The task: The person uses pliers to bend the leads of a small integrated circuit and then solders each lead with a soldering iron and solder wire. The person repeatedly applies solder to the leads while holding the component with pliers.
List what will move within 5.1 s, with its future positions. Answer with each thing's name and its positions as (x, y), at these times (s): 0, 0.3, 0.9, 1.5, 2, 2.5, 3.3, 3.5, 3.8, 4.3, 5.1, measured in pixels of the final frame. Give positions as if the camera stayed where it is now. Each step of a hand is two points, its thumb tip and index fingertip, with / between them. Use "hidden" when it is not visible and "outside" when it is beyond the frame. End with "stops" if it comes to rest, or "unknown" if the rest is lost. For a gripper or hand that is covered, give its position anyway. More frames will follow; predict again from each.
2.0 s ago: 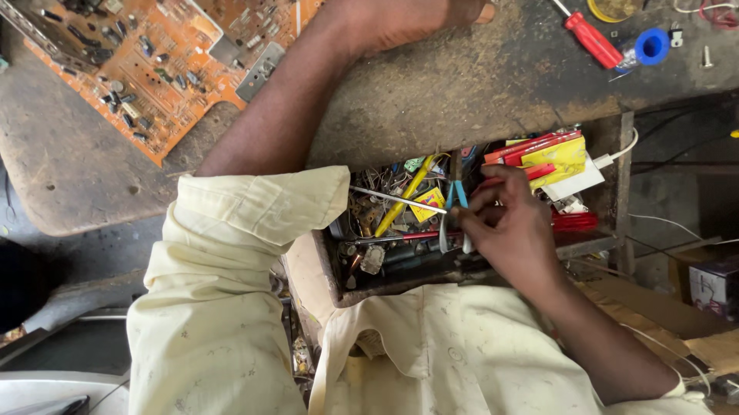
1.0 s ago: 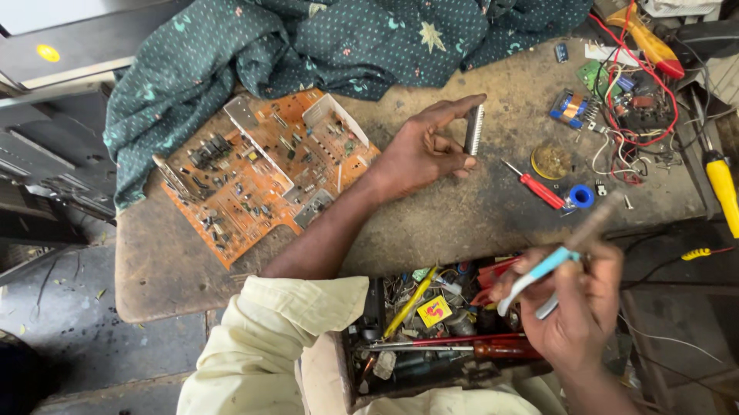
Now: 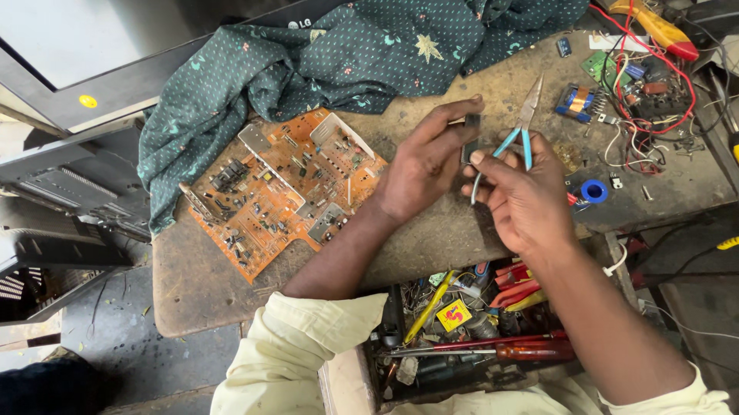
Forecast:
dark integrated circuit chip: (471, 138) (461, 136) (439, 145) (444, 149) (445, 152) (446, 157) (449, 162) (449, 161) (450, 162) (447, 155) (446, 150)
blue-handled long-nose pliers: (520, 131) (508, 124) (463, 213) (460, 203) (458, 203) (454, 206) (456, 203) (455, 201) (454, 200) (460, 219) (486, 217)
left hand: (453, 153)/(474, 131) (457, 142)/(448, 92) (436, 145)/(438, 118) (443, 148)/(446, 120) (444, 149)/(449, 124) (445, 156)/(449, 132) (449, 160)/(457, 136) (448, 159)/(455, 136) (450, 159)/(457, 137) (445, 153)/(449, 130) (446, 149)/(445, 125)
right hand: (483, 158)/(505, 144) (469, 154)/(499, 131) (479, 233)/(459, 219) (476, 216)/(456, 205) (472, 214)/(450, 208) (470, 209)/(450, 221) (469, 207)/(448, 219) (471, 210)/(448, 216) (469, 205)/(450, 216) (473, 232)/(453, 230) (491, 234)/(485, 229)

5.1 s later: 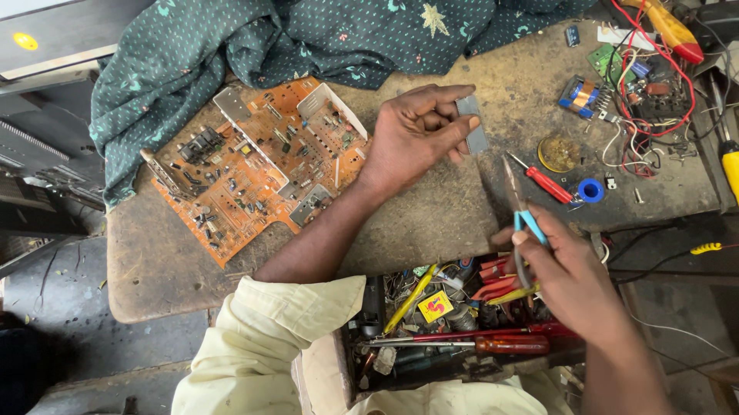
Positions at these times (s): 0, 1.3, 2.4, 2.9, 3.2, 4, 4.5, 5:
dark integrated circuit chip: (472, 124) (502, 142) (519, 169) (511, 174) (511, 172) (514, 167) (511, 169) (507, 169)
blue-handled long-nose pliers: (521, 217) (509, 185) stops
yellow-handled soldering iron: (731, 161) (731, 161) (731, 161) outside outside (710, 263) (681, 251) (666, 252)
left hand: (473, 123)/(473, 91) (488, 147)/(498, 129) (497, 203)/(522, 165) (494, 207)/(530, 157) (492, 208)/(516, 166) (493, 205)/(511, 165) stops
right hand: (516, 236)/(505, 228) (521, 161)/(534, 150) (544, 160)/(547, 143) (735, 207)/outside outside outside (715, 294)/(733, 287) (706, 294)/(716, 292)

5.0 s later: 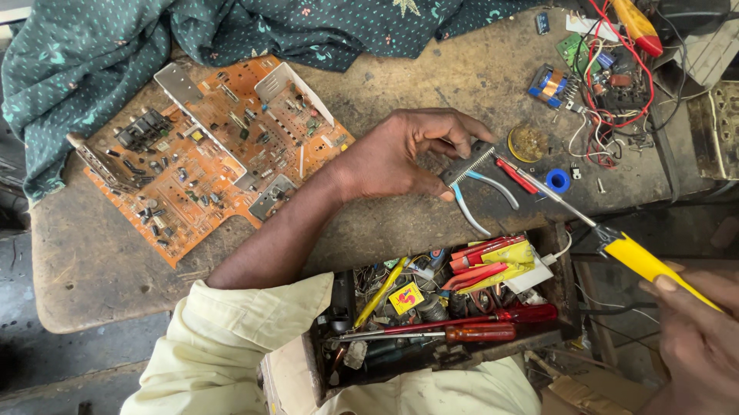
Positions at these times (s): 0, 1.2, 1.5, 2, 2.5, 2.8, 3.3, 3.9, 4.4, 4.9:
dark integrated circuit chip: (466, 164) (468, 162) (469, 163) (469, 163) (471, 159) (475, 153) (477, 149) (470, 158) stops
yellow-handled soldering iron: (620, 248) (619, 247) (619, 247) (618, 248) (629, 246) (730, 253) (666, 235) (619, 265) (598, 266) (592, 263)
left hand: (449, 201)/(468, 162) (450, 198)/(469, 158) (451, 198)/(470, 159) (451, 198)/(471, 160) (453, 193)/(468, 157) (454, 190)/(469, 148) (457, 183)/(471, 143) (456, 197)/(489, 141) (453, 198)/(487, 154) (448, 194)/(489, 140)
right hand: (656, 288)/(666, 287) (663, 286)/(677, 288) (667, 284)/(676, 290) (666, 285)/(678, 295) (673, 289)/(679, 287) (678, 295)/(697, 290) (685, 294)/(700, 280) (648, 309)/(662, 300) (624, 301)/(642, 297) (618, 300)/(635, 299)

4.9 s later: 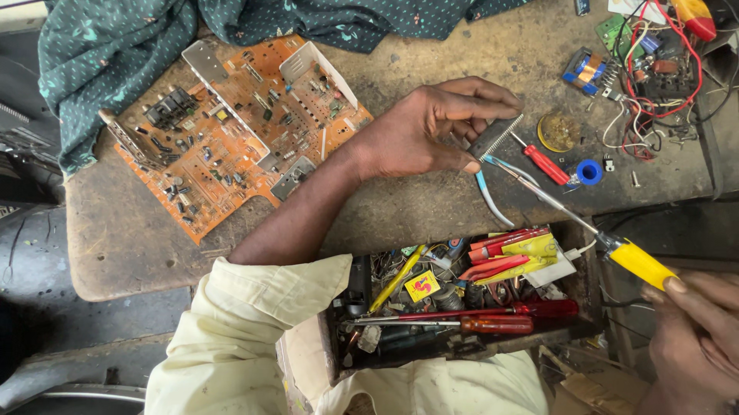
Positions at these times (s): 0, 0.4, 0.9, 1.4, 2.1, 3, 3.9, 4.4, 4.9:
dark integrated circuit chip: (497, 136) (493, 136) (492, 123) (491, 113) (489, 82) (507, 106) (507, 117) (506, 122) (504, 123)
blue-handled long-nose pliers: (486, 169) (486, 169) (486, 169) (486, 169) (493, 161) (506, 205) (509, 204) (501, 200) (498, 200)
yellow-handled soldering iron: (624, 252) (614, 253) outside outside outside stops
left hand: (473, 173)/(520, 115) (471, 173)/(517, 117) (479, 161)/(513, 109) (484, 125)/(499, 108) (482, 107)/(488, 25) (492, 130)/(518, 56) (492, 138)/(524, 73) (491, 135)/(525, 76) (487, 132)/(518, 80)
right hand: (650, 293)/(670, 292) (651, 290)/(663, 288) outside outside (491, 191)/(512, 156) (516, 225)/(490, 199) (512, 213)/(486, 213) (508, 216)/(475, 201) (505, 214)/(473, 203)

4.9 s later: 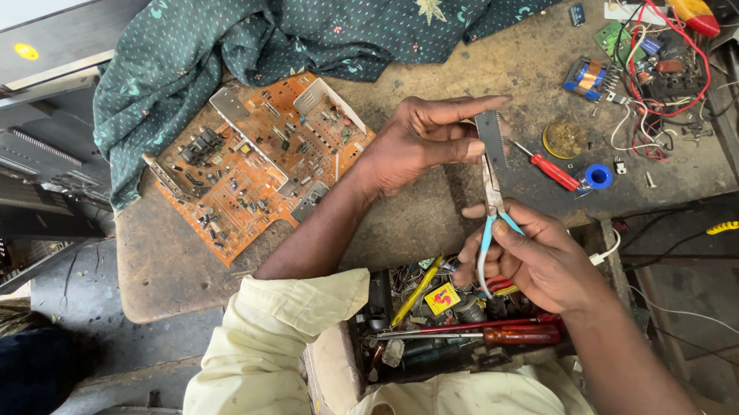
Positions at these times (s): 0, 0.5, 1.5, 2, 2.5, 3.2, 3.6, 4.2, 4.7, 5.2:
dark integrated circuit chip: (491, 139) (488, 142) (479, 128) (494, 134) (504, 147) (510, 150) stops
blue-handled long-nose pliers: (494, 212) (490, 212) (499, 280) (480, 294) stops
yellow-handled soldering iron: outside outside outside outside outside (710, 216) (681, 263) (664, 252) (655, 255) (669, 257)
left hand: (476, 149)/(500, 99) (474, 151)/(497, 103) (480, 133)/(495, 80) (485, 177)/(503, 96) (488, 183)/(528, 113) (492, 185)/(526, 120) (491, 187)/(527, 136) stops
right hand: (502, 226)/(471, 217) (496, 227)/(466, 215) (497, 296)/(478, 270) (552, 251)/(572, 221) outside outside (725, 308)/outside (716, 297)/(728, 290) (701, 297)/(710, 294) (713, 299)/(723, 293)

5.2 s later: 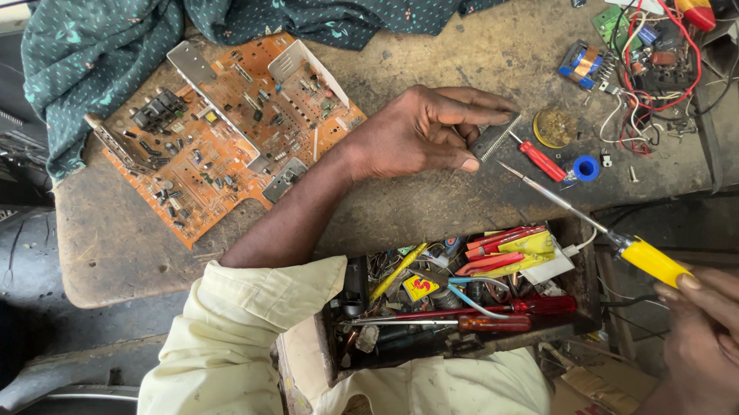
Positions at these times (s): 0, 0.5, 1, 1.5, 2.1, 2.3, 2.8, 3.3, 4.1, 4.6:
yellow-handled soldering iron: (635, 251) (623, 249) (627, 249) (625, 246) (617, 249) stops
right hand: (670, 291)/(680, 286) (655, 286)/(670, 285) (660, 287)/(675, 283) (654, 284)/(672, 281) (656, 278)/(665, 282) (657, 276)/(665, 279) (663, 284)/(673, 280) (657, 280)/(665, 278) (663, 282)/(664, 279) (661, 283)/(676, 278)

